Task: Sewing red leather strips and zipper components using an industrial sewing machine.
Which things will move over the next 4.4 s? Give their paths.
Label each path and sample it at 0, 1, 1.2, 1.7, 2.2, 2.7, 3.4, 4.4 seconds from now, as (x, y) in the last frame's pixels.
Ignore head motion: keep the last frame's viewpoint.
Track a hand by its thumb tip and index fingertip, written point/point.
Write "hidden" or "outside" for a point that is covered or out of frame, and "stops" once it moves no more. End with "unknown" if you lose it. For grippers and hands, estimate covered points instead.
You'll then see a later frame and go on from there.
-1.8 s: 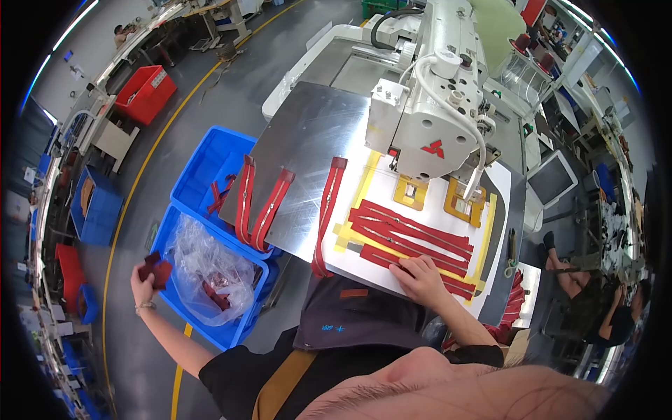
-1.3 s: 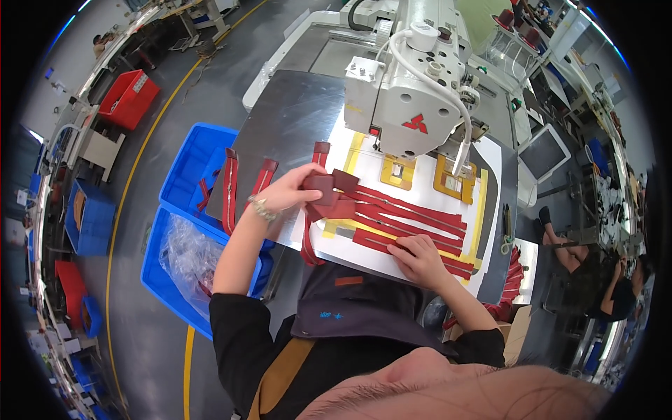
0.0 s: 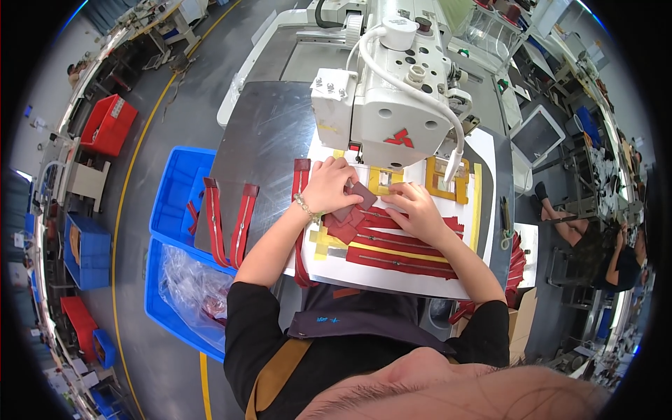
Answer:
small dark red leather patch: (362, 195) (390, 205) (385, 207) stops
left hand: (360, 202)/(353, 184) (378, 223)/(388, 213) (381, 221)/(383, 212) (380, 209)/(375, 207) (378, 205)/(372, 205) (379, 204)/(372, 205) (382, 202)/(370, 200) (381, 206)/(366, 209)
right hand: (390, 212)/(387, 200) (394, 208)/(395, 210) (389, 212)/(390, 214) stops

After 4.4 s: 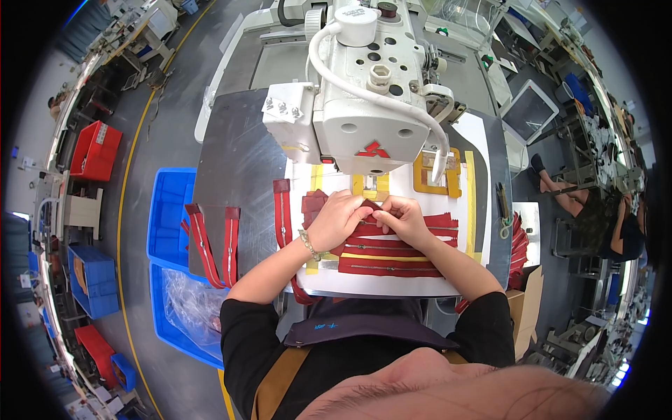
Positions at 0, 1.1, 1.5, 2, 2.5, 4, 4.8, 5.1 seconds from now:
small dark red leather patch: (370, 207) (373, 214) (373, 214) (368, 215) (370, 210) (371, 211) (370, 181) (369, 182)
left hand: (369, 211)/(354, 215) (370, 220)/(361, 219) (370, 221)/(362, 219) (368, 220)/(352, 220) (369, 220)/(359, 221) (367, 216)/(358, 222) (363, 211)/(365, 189) (366, 207)/(367, 188)
right hand: (375, 213)/(379, 218) (375, 222)/(383, 223) (375, 222)/(384, 224) (375, 219)/(379, 221) (376, 217)/(379, 217) (376, 214)/(379, 219) (373, 178)/(376, 185) (372, 178)/(377, 186)

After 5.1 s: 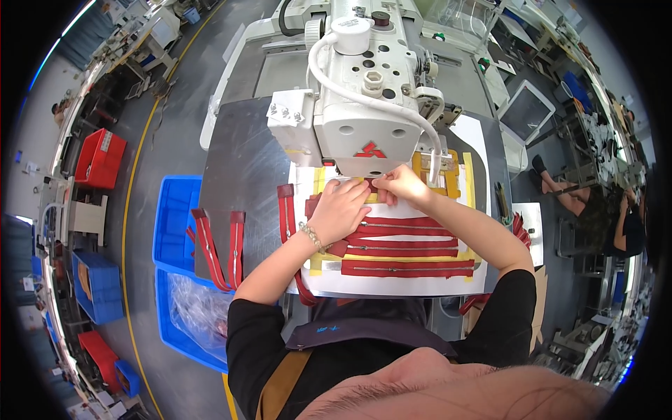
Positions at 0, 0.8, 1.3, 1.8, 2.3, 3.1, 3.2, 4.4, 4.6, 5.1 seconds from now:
red zipper: (399, 222) (399, 222) (399, 222) (399, 222) (399, 222) (389, 209) (393, 204) (411, 186) (412, 186) (406, 184)
left hand: (368, 210)/(368, 191) (355, 206)/(367, 191) (346, 204)/(366, 190) (347, 204)/(364, 192) (359, 228)/(358, 216) (367, 216)/(364, 206) (365, 215)/(362, 205) (361, 209)/(358, 207) (362, 209)/(361, 206) (369, 230)/(379, 209)
right hand: (373, 182)/(379, 190) (399, 200)/(381, 187) (396, 201)/(378, 188) (397, 214)/(393, 203) (398, 226)/(399, 214) (410, 209)/(413, 211) (417, 202)/(419, 205) (403, 170)/(399, 148) (405, 169)/(400, 148) (422, 198)/(405, 185)

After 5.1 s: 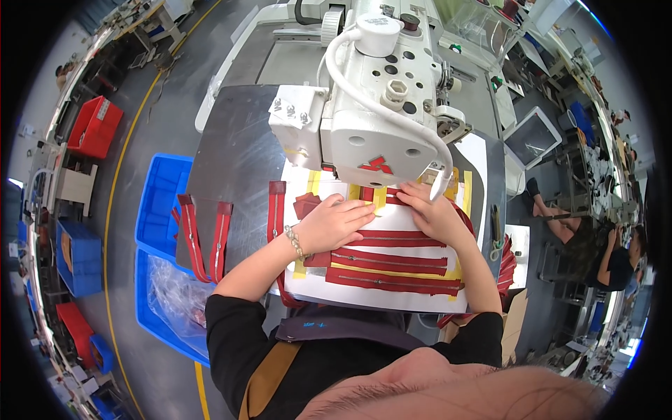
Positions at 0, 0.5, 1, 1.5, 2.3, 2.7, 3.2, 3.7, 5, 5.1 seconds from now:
red zipper: (404, 197) (398, 198) (398, 197) (400, 201) (400, 206) (400, 204) (406, 202) (448, 205) stops
left hand: (359, 237)/(372, 217) (360, 242)/(373, 217) (360, 245)/(373, 218) (361, 251)/(371, 219) (365, 248)/(374, 222) (363, 249)/(376, 221) (362, 248)/(376, 219) (364, 258)/(374, 221) (360, 260)/(366, 230) (360, 260)/(365, 230)
right hand: (416, 211)/(402, 196) (412, 211)/(399, 198) (410, 211)/(400, 200) (408, 215)/(400, 206) (408, 222)/(402, 210) (410, 217)/(400, 208) (407, 214)/(398, 202) (408, 213)/(397, 202) (404, 220)/(395, 204) (404, 220)/(395, 205)

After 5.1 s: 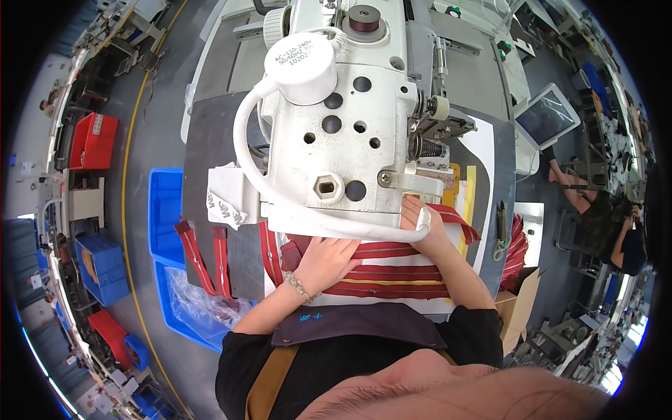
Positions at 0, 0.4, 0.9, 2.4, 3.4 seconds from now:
left hand: (357, 265)/(360, 236) (356, 265)/(362, 236) (357, 265)/(361, 238) (360, 262)/(368, 228) (364, 255)/(370, 227)

